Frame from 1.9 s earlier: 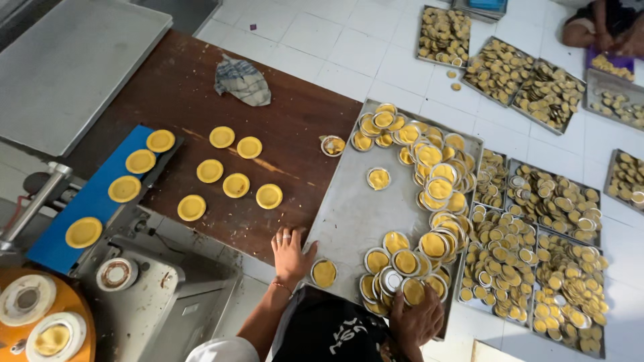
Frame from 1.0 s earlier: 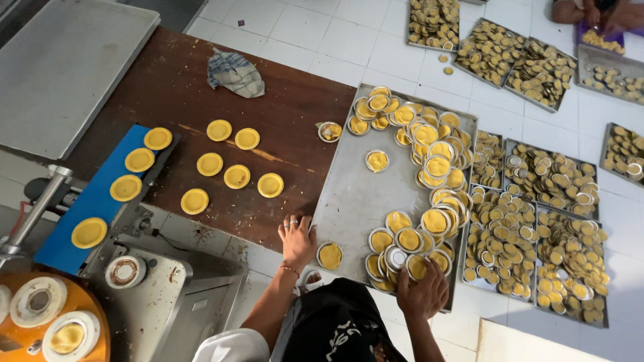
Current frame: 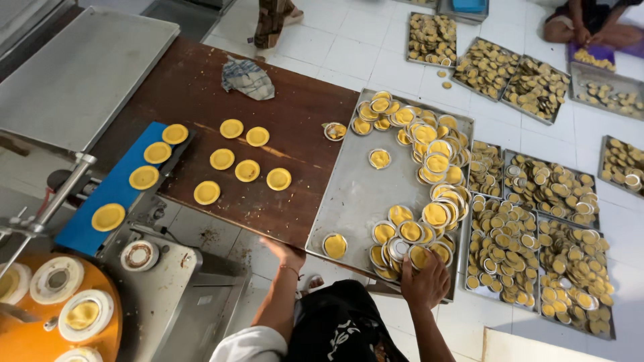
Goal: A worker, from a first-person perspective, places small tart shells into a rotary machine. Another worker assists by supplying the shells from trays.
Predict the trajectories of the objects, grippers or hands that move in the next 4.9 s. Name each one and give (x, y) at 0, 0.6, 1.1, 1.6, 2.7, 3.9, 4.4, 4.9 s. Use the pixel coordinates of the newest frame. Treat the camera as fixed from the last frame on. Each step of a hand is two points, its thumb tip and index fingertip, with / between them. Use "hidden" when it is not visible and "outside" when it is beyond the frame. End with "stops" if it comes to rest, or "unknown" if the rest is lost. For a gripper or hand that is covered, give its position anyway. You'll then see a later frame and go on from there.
left hand: (259, 238)/(284, 219) (258, 237)/(278, 225) (340, 237)/(316, 207) (342, 236)/(320, 204) (327, 230)/(319, 208) (332, 238)/(316, 216) (325, 236)/(317, 223) (327, 238)/(318, 227)
right hand: (406, 256)/(428, 252) (404, 259)/(426, 253) (403, 261)/(428, 254) (406, 262)/(430, 255) (404, 261)/(428, 254) (406, 262)/(431, 256) (403, 264)/(430, 257) (394, 263)/(421, 252)

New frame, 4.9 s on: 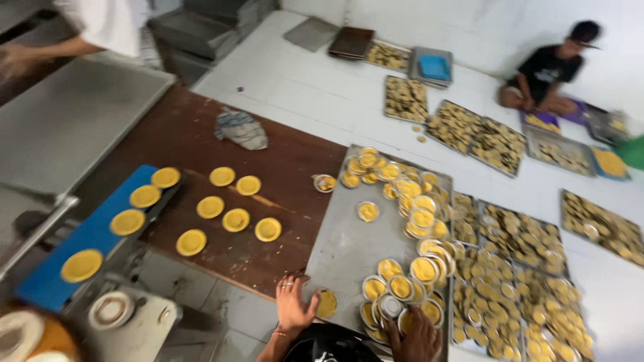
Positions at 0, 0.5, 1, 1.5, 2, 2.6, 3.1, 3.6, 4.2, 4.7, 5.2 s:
small stack of metal tart tins with dough: (325, 303) (325, 303) (325, 303) (325, 303) (325, 303) (325, 303) (327, 303) (374, 211) (357, 231) (348, 249) (342, 256)
tall stack of metal tart tins with dough: hidden hidden hidden hidden hidden hidden (382, 267) (384, 265) (385, 257) (416, 218) (415, 257)
left hand: (319, 291)/(310, 280) (301, 300)/(303, 280) (310, 296)/(302, 276) (312, 299)/(302, 279) (306, 305)/(297, 285) (353, 301)/(348, 281) (331, 316)/(329, 288) (373, 224)/(377, 204) (361, 242)/(359, 217) (353, 261)/(349, 235) (348, 263)/(345, 240)
right hand: (388, 319)/(414, 306) (376, 321)/(404, 304) (384, 316)/(405, 306) (382, 314)/(406, 303) (377, 316)/(401, 308) (398, 310)/(422, 306) (371, 279)/(383, 254) (372, 271)/(388, 251) (372, 265)/(383, 243) (398, 225)/(418, 207) (397, 255)/(420, 244)

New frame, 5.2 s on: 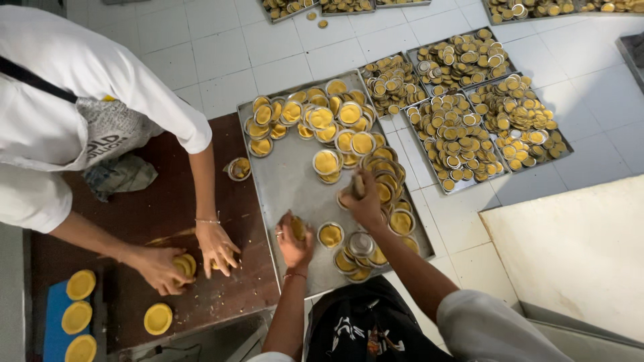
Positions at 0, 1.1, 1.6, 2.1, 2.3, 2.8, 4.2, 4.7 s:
small stack of metal tart tins with dough: (297, 229) (295, 261) (293, 263) (293, 260) (294, 261) (294, 272) stops
tall stack of metal tart tins with dough: (358, 186) (373, 243) (391, 240) (389, 240) (392, 239) (389, 238) (384, 240) (380, 242)
left hand: (308, 228)/(290, 211) (285, 250)/(291, 243) (299, 261)/(296, 249) (292, 256)/(292, 248) (295, 256)/(293, 248) (304, 267)/(291, 258) (301, 267)/(289, 258) (298, 263)/(293, 257)
right hand: (341, 196)/(356, 169) (377, 232)/(370, 221) (372, 242)/(391, 222) (372, 241)/(390, 223) (376, 239)/(393, 222) (374, 238)/(392, 220) (370, 242)/(385, 223) (367, 244)/(382, 226)

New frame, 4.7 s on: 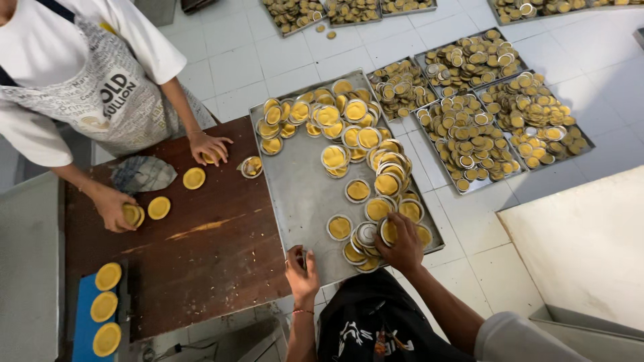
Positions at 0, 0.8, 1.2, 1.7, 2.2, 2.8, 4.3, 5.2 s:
left hand: (309, 252)/(303, 248) (316, 256)/(306, 249) stops

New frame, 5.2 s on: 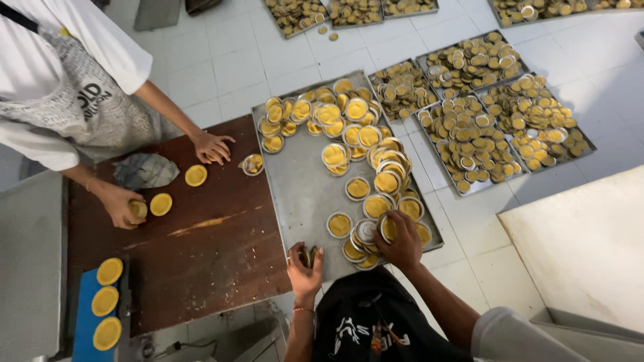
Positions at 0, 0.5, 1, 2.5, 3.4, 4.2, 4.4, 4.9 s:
small stack of metal tart tins with dough: (308, 256) (307, 257) (307, 257) (261, 340) outside outside outside outside
tall stack of metal tart tins with dough: (388, 229) (388, 229) (387, 230) (359, 229) outside outside outside outside
left hand: (320, 252)/(303, 243) (318, 251)/(305, 244) (316, 250)/(303, 245) (240, 345)/(247, 329) outside outside outside outside
right hand: (375, 230)/(388, 212) (375, 231)/(388, 213) (375, 233)/(388, 212) (362, 218)/(354, 208) outside outside outside outside

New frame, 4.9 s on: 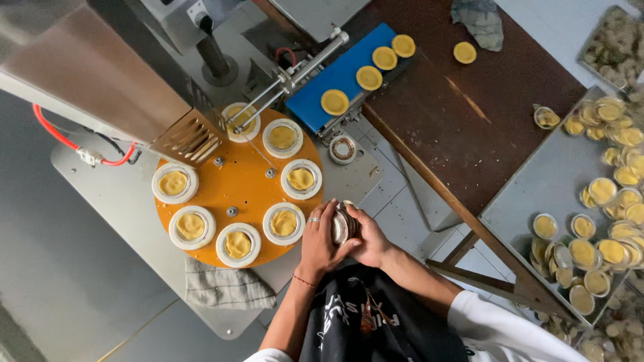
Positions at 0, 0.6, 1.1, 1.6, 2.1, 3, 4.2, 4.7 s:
small stack of metal tart tins with dough: (340, 225) (356, 213) (351, 187) (338, 197) stops
tall stack of metal tart tins with dough: (348, 220) (364, 210) (351, 187) (338, 197) stops
left hand: (362, 244)/(335, 200) (379, 233)/(355, 190) (365, 202)/(328, 175) (342, 209)/(324, 196) (343, 223)/(332, 211) (357, 195)/(344, 188) outside outside
right hand: (347, 204)/(327, 208) (359, 211)/(350, 209) (350, 209)/(340, 174) (345, 211)/(331, 191) (347, 207)/(336, 188) (340, 203)/(338, 190) (344, 208)/(327, 188) (345, 211)/(329, 187)

